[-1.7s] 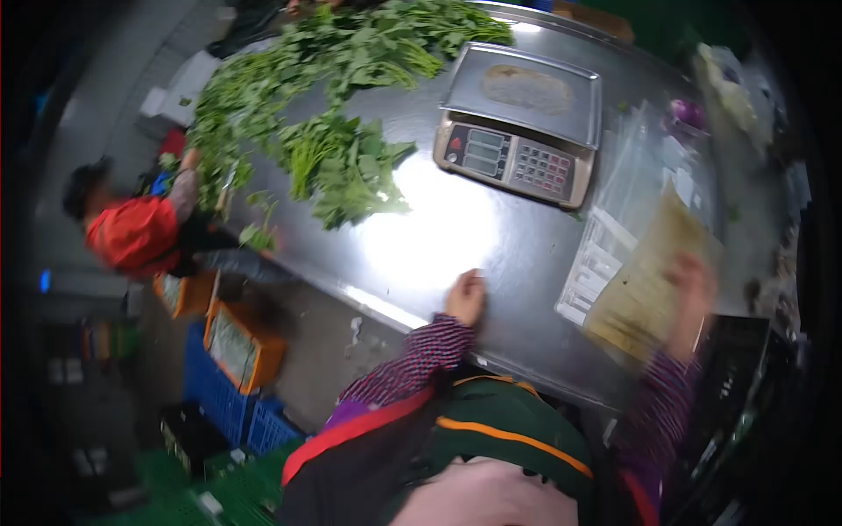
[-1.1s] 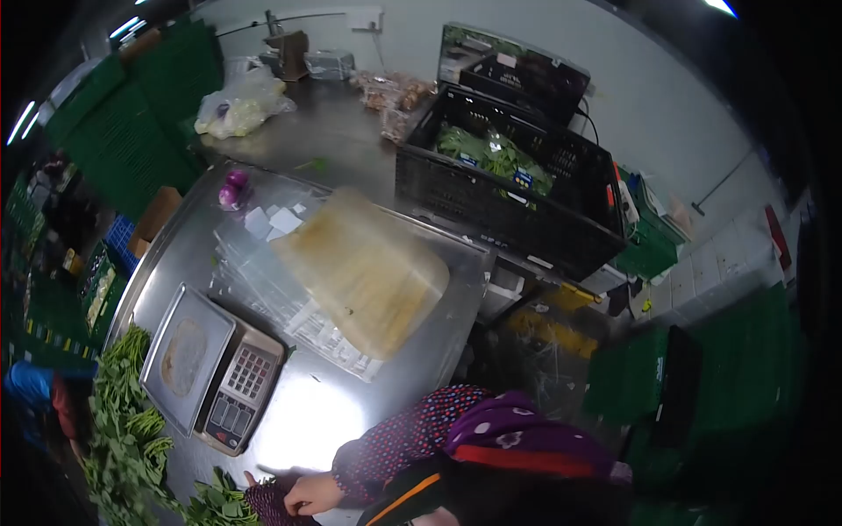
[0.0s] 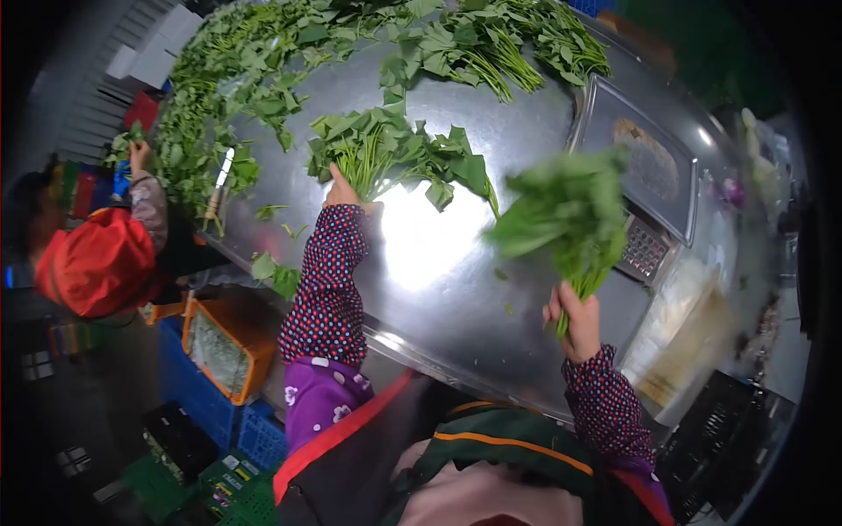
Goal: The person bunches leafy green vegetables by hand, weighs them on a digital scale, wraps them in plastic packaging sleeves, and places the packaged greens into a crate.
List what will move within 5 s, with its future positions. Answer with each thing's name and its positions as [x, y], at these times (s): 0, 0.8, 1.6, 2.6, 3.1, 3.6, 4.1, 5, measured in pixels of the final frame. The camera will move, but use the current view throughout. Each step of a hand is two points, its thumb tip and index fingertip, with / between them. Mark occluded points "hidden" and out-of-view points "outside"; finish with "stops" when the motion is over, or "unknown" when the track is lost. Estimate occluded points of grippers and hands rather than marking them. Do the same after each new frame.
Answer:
bunch of leafy greens: [568, 221] [381, 179] [380, 117] [386, 225] [445, 334] [517, 310] [496, 309] [470, 241]
bunch of leafy greens: [467, 53] [467, 53] [456, 55] [720, 153] [673, 159] [669, 166] [669, 166] [670, 149]
left hand: [376, 205]/[332, 166] [429, 212]/[431, 194] [406, 165]/[417, 162] [438, 265]/[438, 254] [456, 344]/[463, 336] [547, 338]/[547, 325] [531, 338]/[529, 327] [517, 260]/[510, 249]
right hand: [562, 286]/[557, 279] [440, 241]/[439, 196] [490, 83]/[516, 45] [710, 246]/[713, 228] [639, 220]/[674, 198] [585, 329]/[578, 321] [564, 327]/[555, 320] [659, 179]/[688, 183]

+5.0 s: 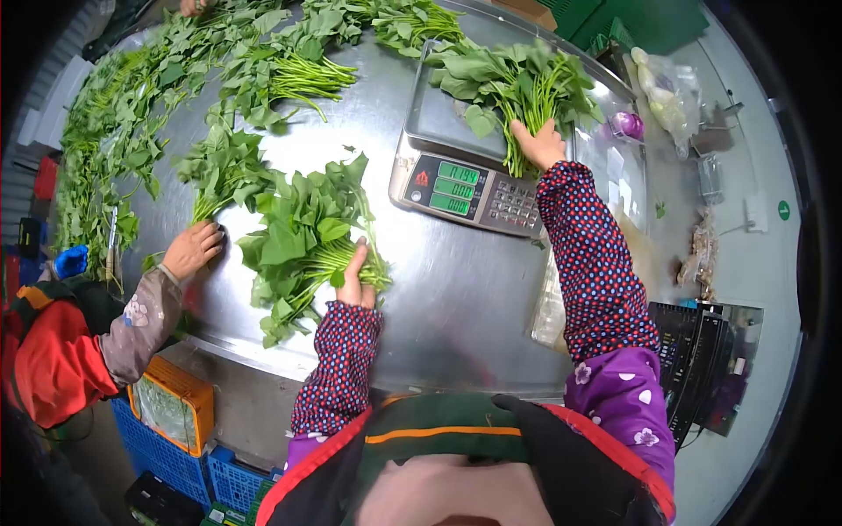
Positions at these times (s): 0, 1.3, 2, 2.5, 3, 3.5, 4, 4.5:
yellowish plastic wrapping sheet: [634, 256] [634, 256] [634, 256] [634, 256] [615, 282] [584, 307] stops
bunch of leafy greens: [309, 243] [323, 260] [317, 257] [243, 264] [275, 244] stops
left hand: [363, 250]/[358, 241] [372, 287]/[367, 271] [367, 283]/[362, 269] [295, 254]/[299, 255] [294, 315]/[313, 317] [268, 321]/[268, 316] [479, 175]/[433, 143] [464, 125]/[401, 118]
right hand: [511, 124]/[554, 121] [377, 280]/[379, 274] [377, 281]/[385, 276] [488, 126]/[500, 115] [575, 305]/[602, 288] [601, 273]/[611, 255] [596, 193]/[598, 175] [587, 142]/[584, 139]

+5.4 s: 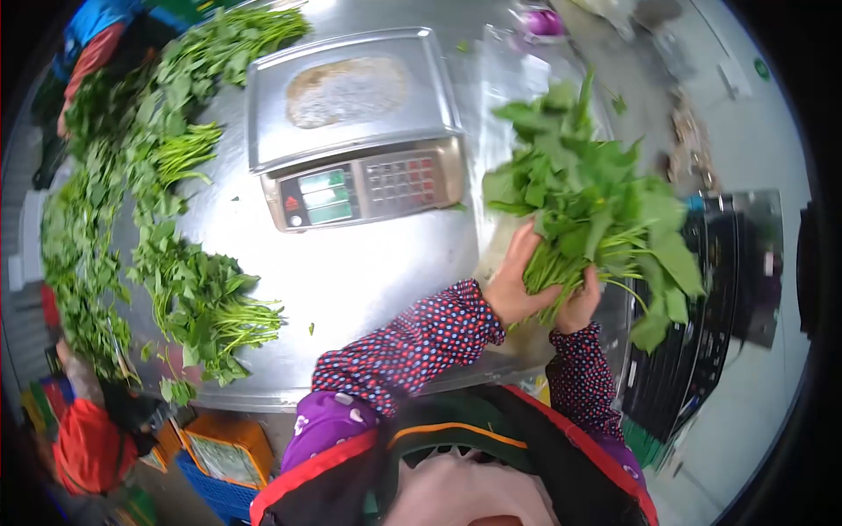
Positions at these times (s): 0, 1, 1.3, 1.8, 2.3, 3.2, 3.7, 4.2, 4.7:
yellowish plastic wrapping sheet: [513, 270] [513, 270] [513, 270] [513, 270] [555, 264] [531, 309] [505, 297] [547, 289] [609, 333]
bunch of leafy greens: [585, 210] [561, 250] [561, 250] [550, 239] [561, 248] [550, 307] [533, 299] [561, 294] [608, 343]
clear plastic packaging sleeve: hidden hidden hidden hidden hidden hidden hidden [594, 186] [574, 174]
left hand: [553, 287]/[535, 224] [499, 262]/[480, 238] [510, 263]/[504, 251] [517, 274]/[516, 267] [475, 273]/[466, 255] [520, 307]/[532, 295] [520, 308]/[491, 307] [534, 307]/[520, 296] [554, 222]/[560, 218]
right hand: [589, 261]/[574, 240] [568, 343]/[577, 317] [541, 273]/[536, 267] [527, 269]/[525, 265] [670, 240]/[678, 229] [597, 249]/[585, 256] [548, 300]/[539, 255] [573, 330]/[576, 267] [602, 396]/[627, 362]

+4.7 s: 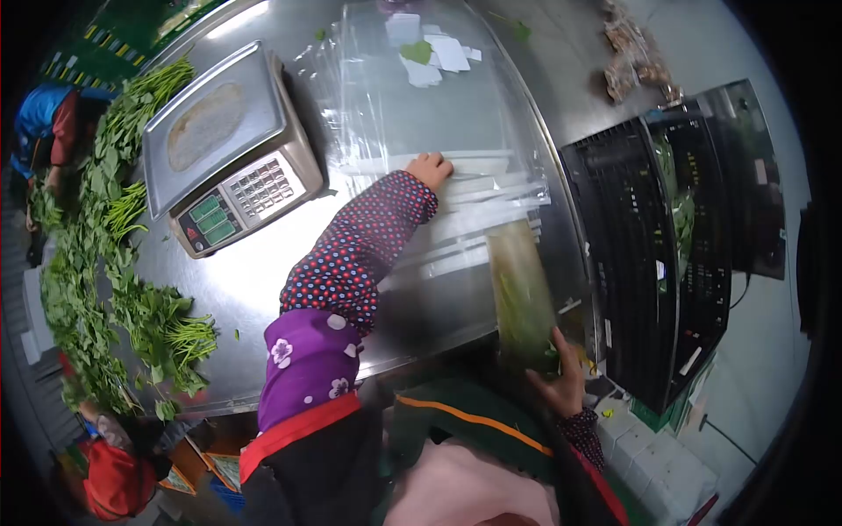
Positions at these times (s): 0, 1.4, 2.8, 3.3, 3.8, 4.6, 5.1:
yellowish plastic wrapping sheet: [522, 296] [502, 271] hidden [452, 147] stops
bunch of leafy greens: [524, 309] [493, 176] [383, 266] [356, 279] [356, 279] [356, 279] [358, 325]
clear plastic packaging sleeve: [428, 118] [468, 192] [279, 433] [337, 354] [351, 399] [360, 363] [348, 441]
left hand: [440, 178]/[447, 172] [356, 189]/[335, 151] [304, 415]/[317, 428] [374, 417]/[376, 407] [376, 436]/[380, 431] [352, 436]/[350, 435] [288, 462]/[291, 452]
right hand: [531, 375]/[557, 330] [608, 221]/[584, 211] unknown

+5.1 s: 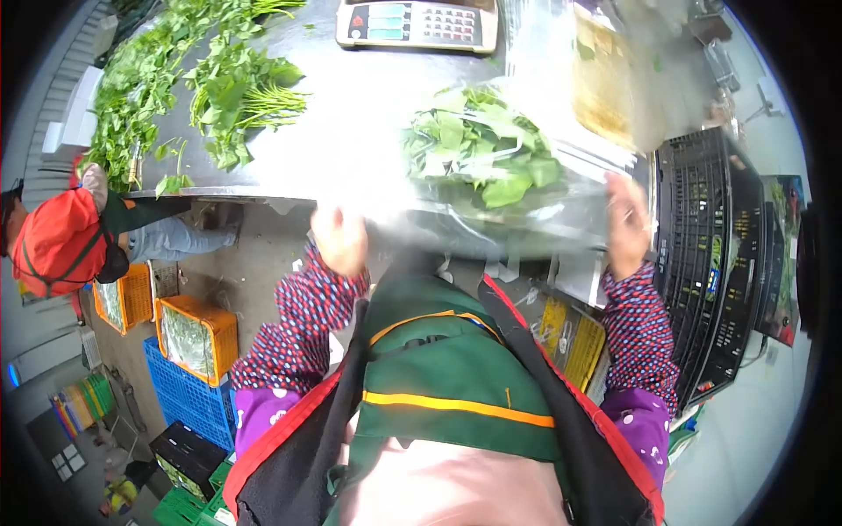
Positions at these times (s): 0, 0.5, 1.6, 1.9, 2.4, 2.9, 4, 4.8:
bunch of leafy greens: [480, 147] [482, 85] [393, 167] [390, 172] [398, 163] [389, 166] hidden [731, 232]
clear plastic packaging sleeve: [484, 164] [480, 51] [381, 178] [383, 182] [392, 167] [388, 170] hidden [731, 232]
left hand: [348, 191]/[363, 182] outside [275, 237]/[285, 238] [283, 222]/[293, 227] [292, 198]/[287, 189] [295, 239]/[281, 215] [738, 97]/[747, 89] [543, 151]/[534, 133]
right hand: [616, 194]/[610, 183] [708, 50]/[685, 44] [523, 201]/[519, 187] [495, 172]/[492, 171] [501, 167]/[505, 155] [491, 254]/[503, 220] unknown

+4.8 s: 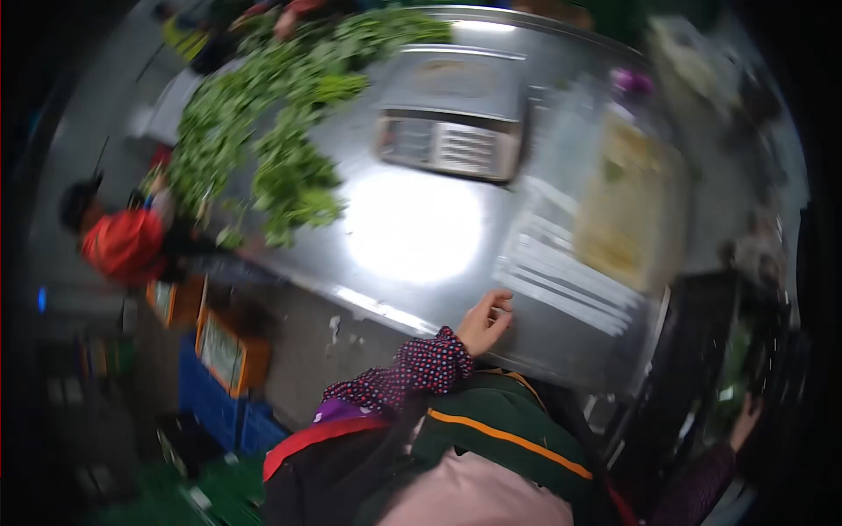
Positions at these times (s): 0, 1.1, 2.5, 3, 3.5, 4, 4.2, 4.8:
bunch of leafy greens: [300, 184] [324, 132] [257, 188] [264, 177] [313, 197] [311, 198] [316, 198] [315, 191]
bunch of leafy greens: [322, 89] [322, 89] [308, 60] outside [417, 65] [429, 70] stops
small bunch of leafy greens: hidden [264, 147] [245, 180] [246, 168] [298, 190] [292, 198] [299, 192] [299, 184]
left hand: [505, 316]/[505, 295] [254, 180]/[256, 179] [265, 181]/[267, 179] [266, 175]/[272, 169] [308, 202]/[326, 202] [307, 205]/[319, 205] [316, 212]/[323, 210] [315, 204]/[322, 202]
right hand: [752, 395]/[760, 391] [305, 155]/[315, 144] [293, 81]/[297, 84] [350, 38]/[358, 35] [361, 113]/[380, 92] [318, 214]/[335, 204] [310, 207]/[330, 207] [319, 201]/[330, 193]

